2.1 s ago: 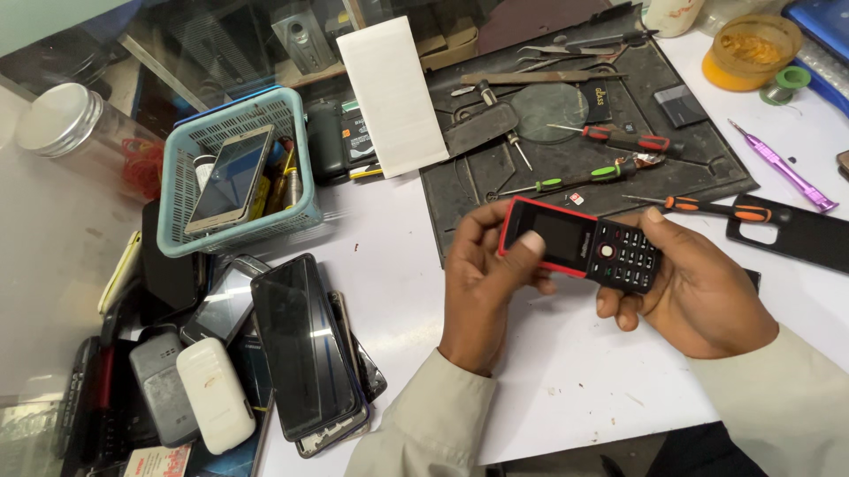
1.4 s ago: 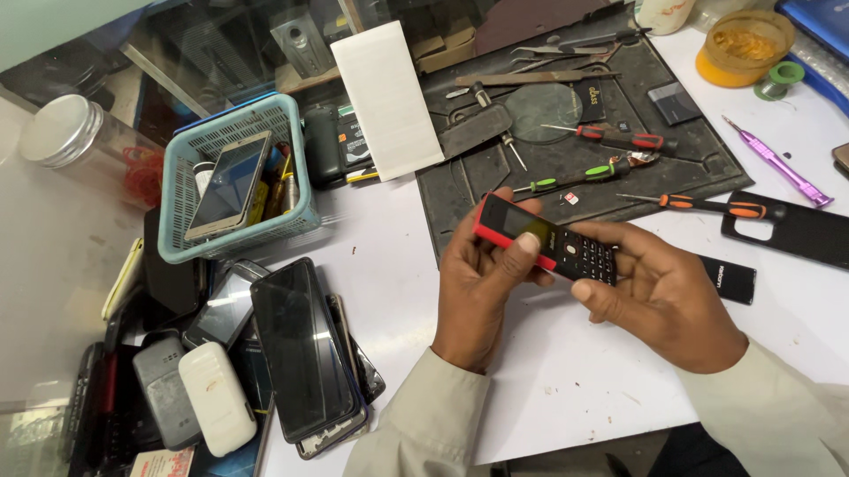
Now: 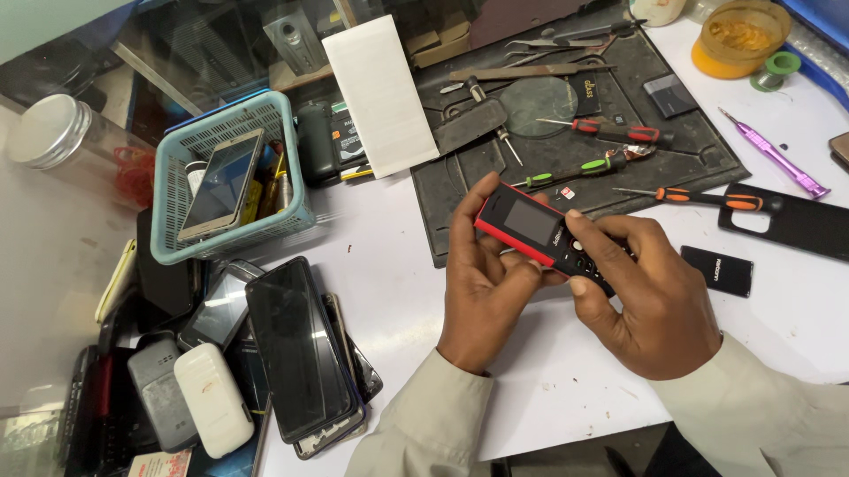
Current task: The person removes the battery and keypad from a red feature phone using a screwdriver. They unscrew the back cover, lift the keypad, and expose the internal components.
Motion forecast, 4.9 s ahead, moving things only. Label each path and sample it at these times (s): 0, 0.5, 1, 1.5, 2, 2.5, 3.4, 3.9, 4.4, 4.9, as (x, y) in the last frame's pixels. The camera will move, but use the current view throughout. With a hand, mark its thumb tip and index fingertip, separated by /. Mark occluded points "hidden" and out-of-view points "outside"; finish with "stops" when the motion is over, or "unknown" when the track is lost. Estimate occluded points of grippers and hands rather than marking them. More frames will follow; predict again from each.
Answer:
red feature phone body: (547, 241) (541, 241) (541, 243) (539, 246) (550, 239) (548, 246) (552, 259) (576, 228) (596, 227) (598, 232)
black phone front cover: (548, 237) (544, 238) (542, 241) (542, 243) (555, 228) (556, 229) (556, 232) (579, 224) (600, 220) (609, 219)
black rubber keypad: (582, 258) (577, 266) (570, 267) (569, 269) (590, 254) (583, 255) (583, 270) (621, 236) (641, 219) (652, 215)
left hand: (535, 264)/(493, 178) (533, 265)/(493, 181) (534, 253)/(493, 184) (487, 241)/(490, 192) (500, 220)/(515, 187) (521, 228)/(538, 212) (522, 224)/(547, 218) (497, 218)/(506, 175) (521, 240)/(531, 184) (541, 234)/(532, 182)
right hand: (570, 283)/(578, 215) (556, 290)/(575, 217) (555, 289)/(570, 218) (555, 291)/(568, 221) (576, 269)/(590, 207) (589, 261)/(583, 219) (599, 258)/(584, 228) (602, 270)/(614, 199) (631, 261)/(630, 187) (651, 234)/(628, 197)

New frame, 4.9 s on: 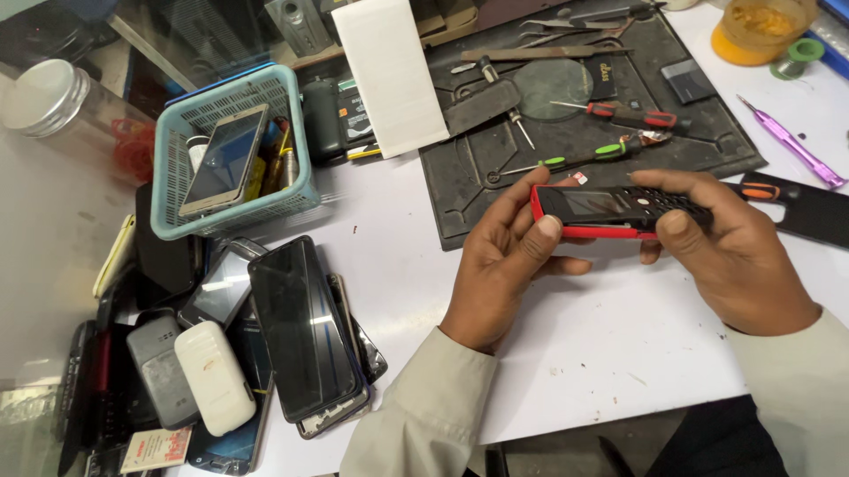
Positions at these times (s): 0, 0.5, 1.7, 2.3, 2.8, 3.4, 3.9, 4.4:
red feature phone body: (608, 220) (611, 217) (605, 234) (619, 247) (603, 224) (573, 229) stops
black phone front cover: (620, 207) (622, 207) (609, 228) (625, 242) (608, 220) (580, 220) (579, 219) (585, 209)
black rubber keypad: (663, 204) (665, 204) (653, 219) (667, 224) (653, 229) (619, 241) stops
left hand: (550, 220)/(541, 168) (537, 225)/(556, 183) (517, 218)/(540, 208) (533, 237)/(571, 227) (558, 231)/(548, 177) (548, 222)/(527, 175) (546, 213)/(540, 180) (545, 211)/(551, 187)
right hand: (661, 223)/(638, 186) (663, 222)/(636, 188) (626, 259)/(622, 186) (641, 266)/(632, 187) (631, 265)/(621, 192) (630, 270)/(612, 217) (635, 260)/(615, 217) (645, 244)/(619, 213)

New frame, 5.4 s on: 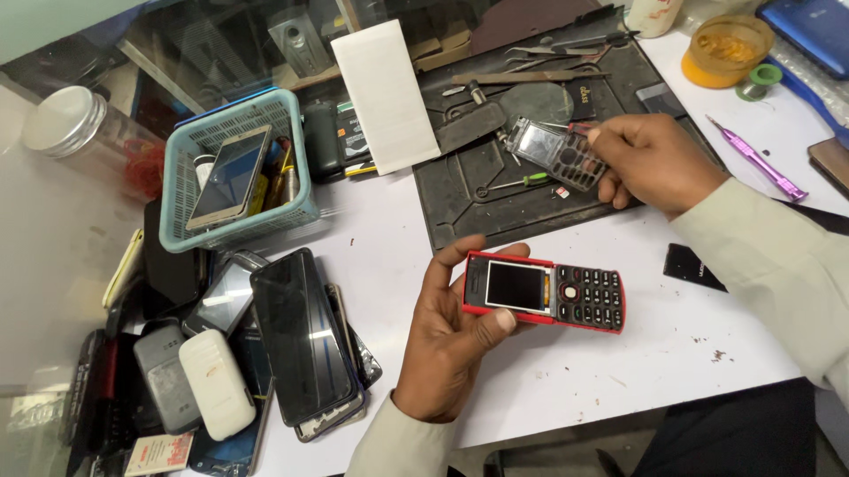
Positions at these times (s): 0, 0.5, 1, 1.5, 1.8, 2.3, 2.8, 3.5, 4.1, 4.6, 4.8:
red feature phone body: (544, 291) (535, 316) (557, 328) (562, 335) (560, 337) (563, 332) (558, 333) (555, 331) (539, 312) (549, 303) (556, 318)
black phone front cover: (557, 154) (552, 175) stops
black rubber keypad: (589, 297) (573, 314) (591, 320) (602, 330) (609, 327) (653, 263) (621, 249) stops
left hand: (512, 313)/(482, 242) (531, 347)/(489, 280) (534, 366)/(485, 296) (541, 376)/(489, 303) (543, 383)/(489, 308) (541, 374)/(490, 302) (534, 373)/(487, 302) (534, 371)/(487, 300) (501, 338)/(461, 281) (573, 347)/(530, 280) (574, 365)/(525, 285)
right hand: (590, 138)/(583, 160) (600, 277)/(597, 227) (601, 364)/(579, 296) (613, 379)/(590, 307) (618, 379)/(607, 310) (686, 255)/(689, 233) (645, 243)/(647, 229) (623, 372)/(609, 285) (595, 365)/(602, 286) (590, 389)/(612, 306) (606, 408)/(635, 323)

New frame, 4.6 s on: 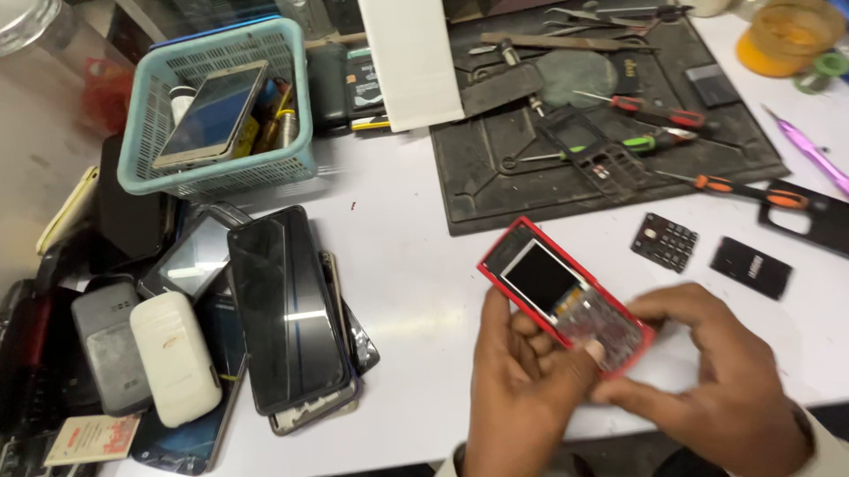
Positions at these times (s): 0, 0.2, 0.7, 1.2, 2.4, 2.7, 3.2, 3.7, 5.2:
red feature phone body: (565, 298) (571, 315) (548, 309) (545, 303) (508, 301) (522, 298) (528, 297) stops
orange and black screwdriver: (747, 191) (747, 191) (747, 191) (747, 191) (738, 193) (795, 142) (787, 263) (760, 279) (740, 325)
left hand: (596, 348)/(549, 270) (594, 367)/(541, 275) (570, 354)/(527, 275) (571, 351)/(532, 277) (541, 345)/(507, 279) (558, 344)/(509, 270) (566, 346)/(524, 275) (568, 344)/(528, 273) (569, 338)/(524, 269)
right hand: (599, 394)/(631, 307) (619, 417)/(657, 326) (624, 388)/(619, 322) (621, 379)/(609, 315) (702, 219)/(702, 185) (765, 180)/(775, 168) (789, 242)/(765, 220) (761, 283)/(745, 258) (669, 347)/(657, 329)

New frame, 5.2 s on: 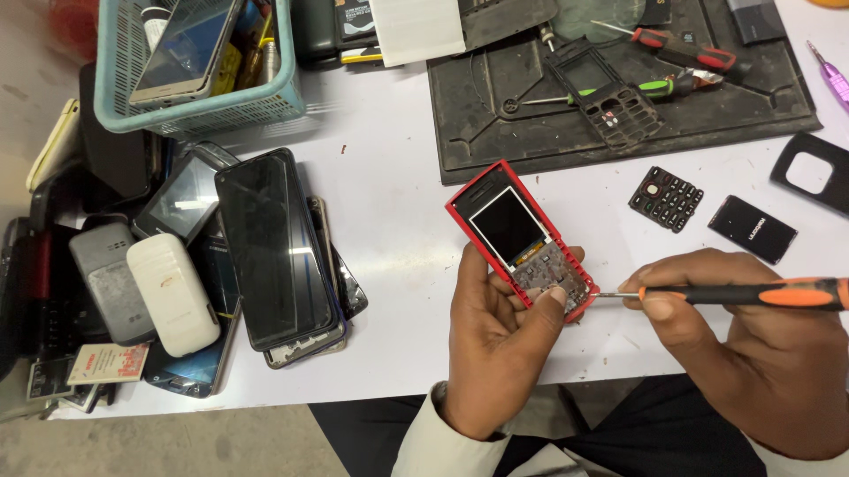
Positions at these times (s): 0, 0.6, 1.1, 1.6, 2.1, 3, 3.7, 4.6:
orange and black screwdriver: (723, 294) (726, 266) (728, 274) (721, 252) (719, 277) (721, 268) (713, 260) (700, 282)
right hand: (654, 305)/(646, 286) (646, 277)/(637, 274) (640, 288)/(623, 286) (638, 272)/(629, 270) (637, 292)/(630, 275) (639, 284)/(626, 274) (638, 281)/(624, 270) (619, 296)/(618, 277)

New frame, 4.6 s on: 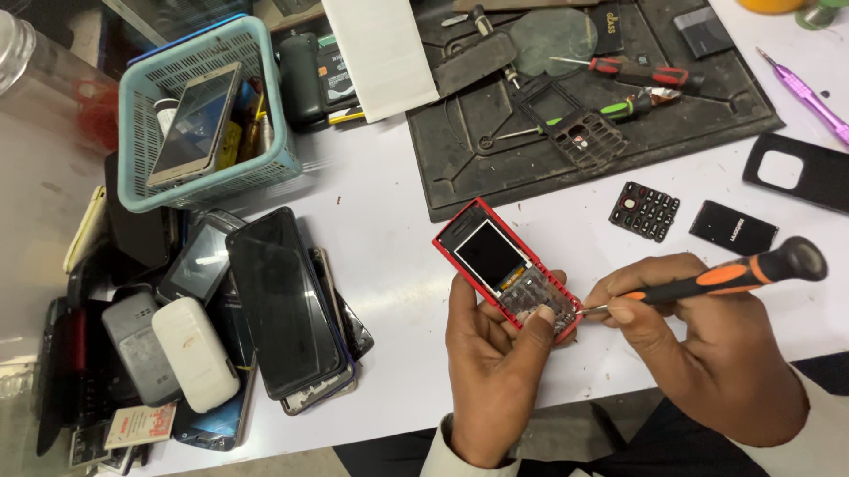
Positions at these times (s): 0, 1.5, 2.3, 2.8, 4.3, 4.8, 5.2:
red feature phone body: (508, 273) (511, 273) (512, 273) (512, 273) (527, 270) stops
orange and black screwdriver: (683, 288) (705, 353) (729, 341) (719, 340) (696, 243) (722, 283) (713, 283)
left hand: (547, 308)/(507, 253) (549, 308)/(511, 256) (551, 309)/(513, 253) (552, 310)/(510, 252) (562, 318)/(523, 247) (558, 315)/(515, 244) (560, 313)/(515, 248)
right hand: (619, 307)/(617, 288) (630, 352)/(628, 319) (657, 328)/(640, 301) (647, 344)/(640, 312) (651, 274)/(627, 289) (658, 305)/(646, 295) (648, 304)/(642, 301)

